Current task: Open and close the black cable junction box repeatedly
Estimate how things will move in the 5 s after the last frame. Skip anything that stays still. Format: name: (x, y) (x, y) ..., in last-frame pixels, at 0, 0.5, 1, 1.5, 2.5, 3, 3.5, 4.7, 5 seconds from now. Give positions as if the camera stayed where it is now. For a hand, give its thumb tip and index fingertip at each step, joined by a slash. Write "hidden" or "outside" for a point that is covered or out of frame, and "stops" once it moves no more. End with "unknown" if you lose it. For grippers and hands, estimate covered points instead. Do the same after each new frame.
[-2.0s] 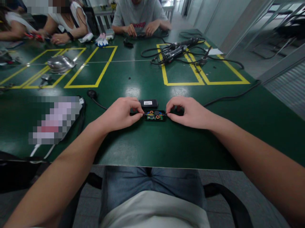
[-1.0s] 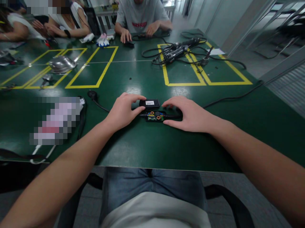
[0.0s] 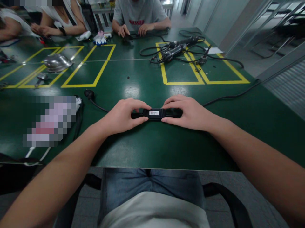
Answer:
black junction box lid with white label: (154, 113) (154, 114) (155, 114) (155, 114) (153, 104) (145, 102) stops
left hand: (146, 119)/(151, 111) (146, 120)/(151, 111) (147, 120)/(151, 111) (148, 120)/(151, 112) (148, 108)/(146, 101) (138, 105)/(139, 104) (147, 116)/(143, 117) (142, 115)/(140, 118) (141, 114)/(142, 116)
right hand: (161, 121)/(160, 115) (161, 122)/(160, 114) (161, 121)/(160, 114) (160, 121)/(160, 115) (162, 120)/(161, 108) (164, 118)/(167, 115) (163, 118)/(165, 117) (164, 117)/(168, 118) (164, 117)/(167, 118)

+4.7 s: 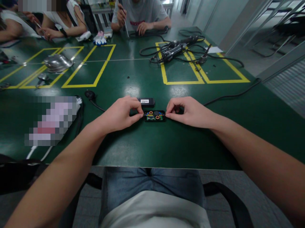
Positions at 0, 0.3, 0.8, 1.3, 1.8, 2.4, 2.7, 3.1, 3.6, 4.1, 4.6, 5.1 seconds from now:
black junction box lid with white label: (145, 103) (145, 103) (145, 103) (154, 114) (154, 114) (154, 114) (154, 114) (154, 114) (154, 114) (148, 100) (148, 103) (148, 103)
left hand: (142, 115)/(140, 117) (141, 113)/(142, 115) (138, 107)/(143, 99) (147, 118)/(152, 110) (147, 120)/(154, 112) (148, 120)/(154, 111) (148, 120)/(154, 112) (147, 120)/(154, 113) (148, 119)/(153, 112) (143, 107)/(142, 101) (144, 110)/(142, 111) (144, 116)/(142, 116)
right hand: (164, 116)/(168, 118) (164, 117)/(167, 118) (163, 116)/(166, 117) (165, 122)/(159, 104) (160, 122)/(161, 115) (160, 122)/(160, 114) (160, 122)/(160, 115) (161, 122)/(161, 114) (160, 123)/(158, 113) (159, 122)/(158, 101) (162, 117)/(164, 117) (161, 117)/(164, 117)

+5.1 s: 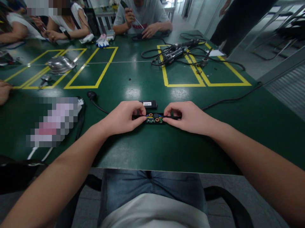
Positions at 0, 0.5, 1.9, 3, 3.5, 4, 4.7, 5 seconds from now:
black junction box lid with white label: (149, 105) (149, 105) (149, 104) (155, 116) (154, 116) (146, 104) stops
left hand: (145, 118)/(143, 118) (140, 117)/(141, 119) (141, 108)/(143, 101) (146, 123)/(151, 114) (147, 121)/(151, 109) (138, 109)/(139, 106) (145, 119)/(143, 119) (144, 117)/(143, 118)
right hand: (162, 119)/(165, 119) (167, 118)/(167, 120) (167, 119)/(165, 111) (162, 124)/(163, 117) (163, 125)/(164, 113) (164, 120)/(167, 116) (163, 119)/(164, 119) (165, 118)/(166, 118)

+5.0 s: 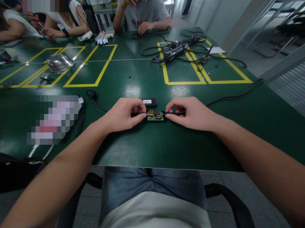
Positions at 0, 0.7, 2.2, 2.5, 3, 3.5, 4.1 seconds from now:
black junction box lid with white label: (149, 103) (149, 103) (150, 102) (155, 114) stops
left hand: (145, 115)/(143, 116) (140, 116)/(141, 117) (142, 108)/(144, 99) (147, 120)/(152, 111) stops
right hand: (165, 116)/(167, 116) (169, 117)/(168, 116) (163, 124)/(159, 103) (163, 126)/(159, 109) (162, 122)/(161, 115) stops

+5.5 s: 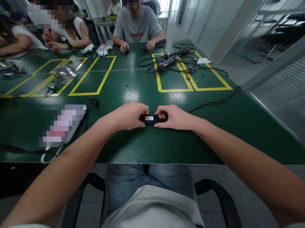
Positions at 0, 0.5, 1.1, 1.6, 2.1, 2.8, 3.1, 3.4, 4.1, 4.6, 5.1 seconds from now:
black junction box lid with white label: (149, 119) (149, 118) (150, 117) (150, 119) (150, 119) (150, 119) (150, 117) (145, 108) stops
left hand: (141, 125)/(144, 120) (148, 126)/(147, 118) (149, 124)/(149, 117) (147, 125)/(148, 118) (147, 125)/(148, 118) (148, 124)/(148, 119) (149, 123)/(148, 117) (144, 113)/(144, 106) (143, 118)/(137, 118) (142, 123)/(138, 121) (139, 122)/(138, 122)
right hand: (154, 127)/(156, 121) (152, 127)/(155, 116) (150, 128)/(151, 119) (150, 127)/(151, 118) (150, 127)/(152, 119) (150, 126)/(151, 119) (151, 127)/(149, 116) (153, 125)/(151, 107) (159, 123)/(161, 120) (157, 124)/(158, 121) (162, 123)/(162, 121)

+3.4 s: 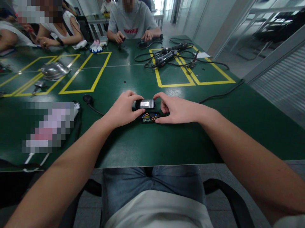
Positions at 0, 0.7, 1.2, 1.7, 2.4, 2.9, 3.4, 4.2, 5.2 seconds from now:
black junction box lid with white label: (145, 104) (145, 105) (145, 105) (145, 105) (145, 105) (145, 105) (145, 105) (144, 105) (150, 114)
left hand: (143, 110)/(143, 102) (142, 115)/(136, 115) (142, 120)/(138, 119) (139, 119)/(137, 120) (135, 120)/(135, 121) (136, 117)/(137, 118) (137, 116)/(136, 118) (141, 106)/(142, 105) (146, 120)/(150, 112)
right hand: (154, 123)/(151, 103) (160, 120)/(162, 117) (158, 121)/(159, 118) (163, 120)/(163, 118) (161, 117)/(162, 118) (158, 116)/(159, 117) (159, 115)/(160, 117) (156, 114)/(157, 114) (150, 97)/(157, 105)

